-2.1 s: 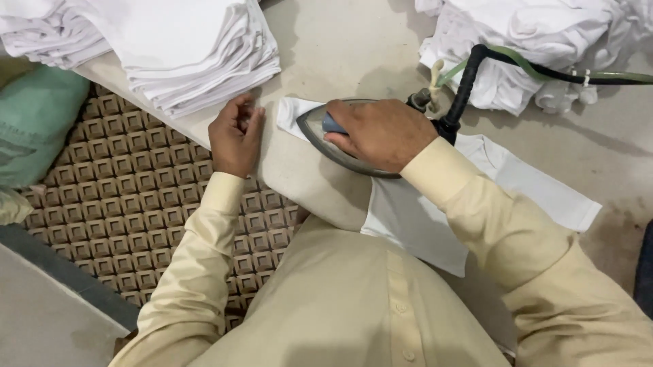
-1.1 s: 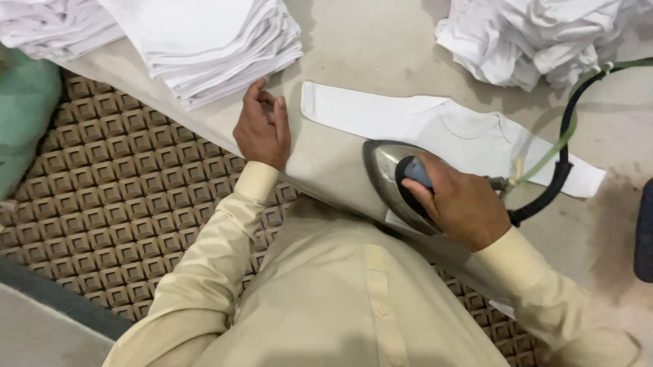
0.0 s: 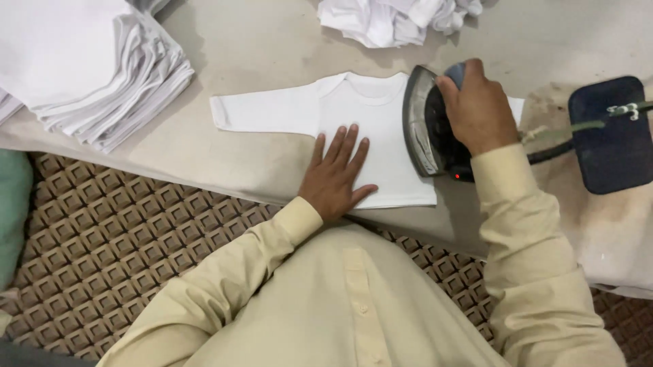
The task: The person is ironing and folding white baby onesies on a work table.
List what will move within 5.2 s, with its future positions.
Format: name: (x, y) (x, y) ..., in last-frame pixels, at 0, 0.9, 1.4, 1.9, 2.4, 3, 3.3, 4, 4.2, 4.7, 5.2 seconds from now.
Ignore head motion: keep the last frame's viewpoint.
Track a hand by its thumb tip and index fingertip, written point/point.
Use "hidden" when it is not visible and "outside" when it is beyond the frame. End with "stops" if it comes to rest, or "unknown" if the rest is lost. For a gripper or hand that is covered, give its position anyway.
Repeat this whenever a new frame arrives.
steam iron with blue handle: (445, 127) (602, 129) (602, 135) stops
white long-sleeved baby shirt: (375, 143) (374, 141) (164, 141) (51, 20) (16, 7) stops
white long-sleeved baby shirt: hidden hidden hidden hidden hidden hidden hidden hidden hidden outside (368, 11)
left hand: (379, 186)/(368, 139) (276, 100)/(266, 91) outside outside (49, 84)/(33, 71) (262, 150)/(267, 146) (265, 145)/(267, 140) (262, 143)/(266, 138) (261, 145)/(265, 140) (262, 146)/(266, 140) (324, 143)/(309, 106)
right hand: (441, 80)/(466, 77) (598, 89)/(623, 83) (385, 60)/(381, 49) unknown

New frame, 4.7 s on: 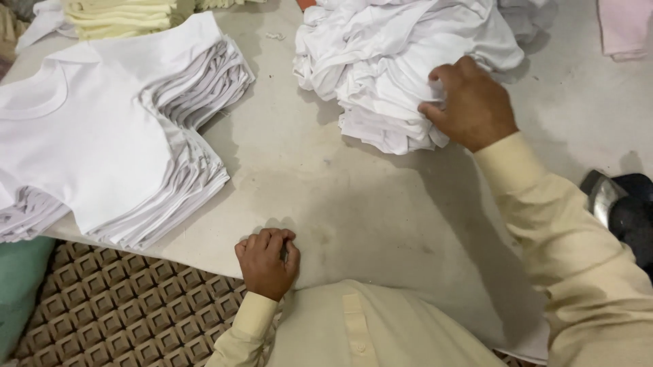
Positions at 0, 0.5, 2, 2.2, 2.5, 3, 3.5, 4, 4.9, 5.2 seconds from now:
white long-sleeved baby shirt: (418, 76) (393, 166) (383, 260) (359, 256) (375, 283) (397, 236) (390, 234) (380, 234) stops
left hand: (287, 242)/(291, 237) (351, 260)/(338, 226) (239, 274)/(240, 257) (268, 260)/(285, 246) (303, 242)/(321, 233) (338, 293)/(346, 275) (345, 158)/(348, 150) (276, 186)/(267, 192) (261, 213)/(242, 187) (265, 212)/(243, 180)
right hand: (426, 103)/(436, 83) (402, 211)/(404, 193) (491, 291)/(482, 257) (499, 291)/(487, 281) (500, 287)/(482, 268) (454, 299)/(444, 285) (470, 176)/(467, 155) (384, 203)/(382, 193) (371, 195)/(359, 190) (371, 211)/(360, 201)

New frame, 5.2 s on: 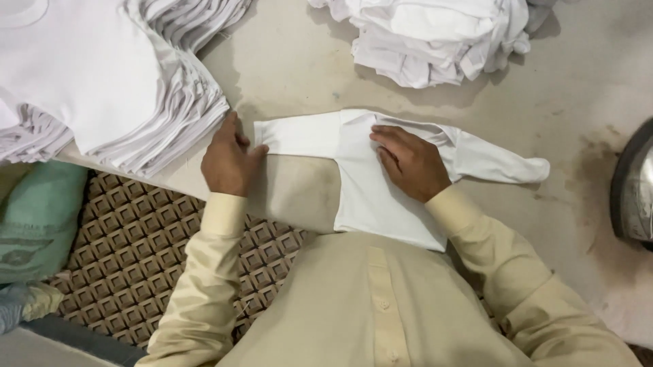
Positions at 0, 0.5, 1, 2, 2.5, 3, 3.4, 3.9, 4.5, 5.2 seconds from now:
steam iron with blue handle: (635, 186) (635, 186) (635, 186) (635, 186) (635, 186) (635, 186) outside (497, 160) (468, 136) (407, 133)
white long-sleeved baby shirt: (386, 183) (401, 184) (406, 187) (408, 176) (406, 169) (400, 174) (400, 174) (400, 174) (400, 174) (399, 183)
left hand: (267, 150)/(244, 113) (393, 165)/(381, 119) (416, 160)/(432, 152) (434, 123)/(436, 120) (474, 168)/(470, 121) (473, 166)/(469, 124) (472, 165)/(469, 122) (459, 233)/(445, 218) (417, 246)/(425, 224) (266, 147)/(266, 130)
right hand: (378, 153)/(367, 142) (351, 245)/(349, 236) (528, 180)/(571, 157) (546, 163)/(553, 141) (545, 166)/(550, 149) (517, 166)/(548, 139) outside (485, 150)/(495, 128) (458, 103)/(477, 84) (386, 129)/(386, 104)

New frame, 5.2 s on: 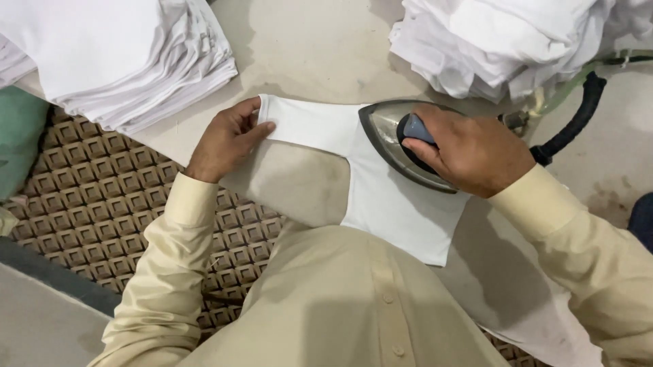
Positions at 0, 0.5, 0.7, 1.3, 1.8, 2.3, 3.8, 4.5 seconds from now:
steam iron with blue handle: (426, 146) (317, 135) (293, 143) (386, 180) (408, 268) (519, 312) hidden outside
white long-sleeved baby shirt: (403, 194) (403, 197) (403, 197) (403, 197) (403, 197) (403, 197) outside outside
left hand: (269, 126)/(271, 105) (241, 126)/(236, 106) (220, 125)/(220, 117) (267, 129)/(234, 106) (268, 128)/(236, 107) (398, 230)/(398, 180) outside (247, 163)/(248, 154)
right hand: (410, 144)/(416, 113) (302, 134)/(300, 101) (269, 130)/(285, 103) (384, 139)/(414, 136) (398, 264)/(414, 237) (551, 276)/(540, 265) outside (535, 41)/(549, 29)

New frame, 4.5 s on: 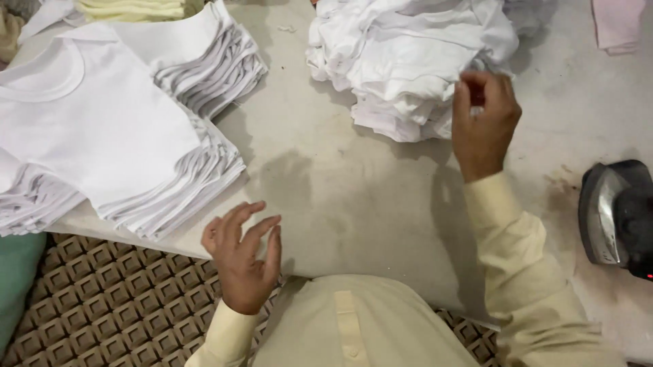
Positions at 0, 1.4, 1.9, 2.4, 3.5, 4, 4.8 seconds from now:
white long-sleeved baby shirt: hidden hidden (451, 269) (410, 224) (397, 215) (393, 217) (405, 224)
left hand: (273, 227)/(274, 218) (366, 42)/(360, 50) (365, 185)/(378, 180) (365, 281)/(360, 264) (273, 175)/(267, 179) (283, 195)/(262, 180) (389, 201)/(372, 162)
right hand: (448, 93)/(453, 85) outside (557, 216)/(541, 210) (457, 281)/(451, 268) (377, 175)/(370, 161) (375, 184)/(374, 175) (354, 288)/(361, 283)

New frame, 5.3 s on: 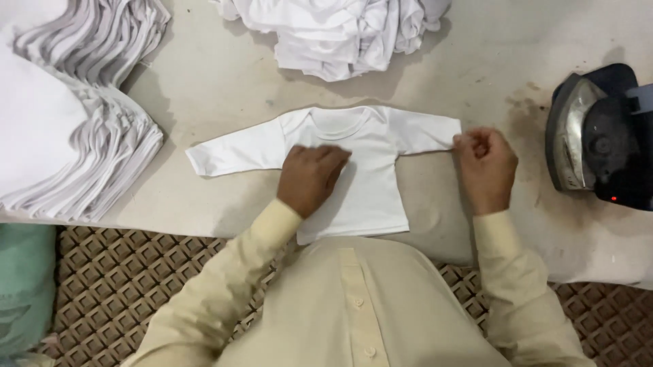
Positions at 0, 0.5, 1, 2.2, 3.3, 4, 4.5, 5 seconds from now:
steam iron with blue handle: (602, 139) (602, 139) (602, 139) (602, 139) (482, 135) (376, 116) (341, 133) (291, 125)
white long-sleeved baby shirt: (349, 173) (347, 171) (348, 171) (346, 170) (346, 170) (346, 170) (353, 174) (360, 180)
left hand: (345, 165)/(349, 158) (363, 124)/(372, 108) (362, 108)/(350, 114) (412, 139)/(395, 103) (405, 143)/(388, 102) (400, 229)/(403, 232) (208, 160)/(196, 159) (202, 163)/(195, 151)
right hand: (451, 143)/(460, 140) (461, 112)/(471, 117) (467, 105)/(481, 75) (475, 126)/(480, 107) (479, 138)/(475, 109) (353, 78)/(374, 64) (334, 124)/(331, 95) (289, 149)/(276, 120)

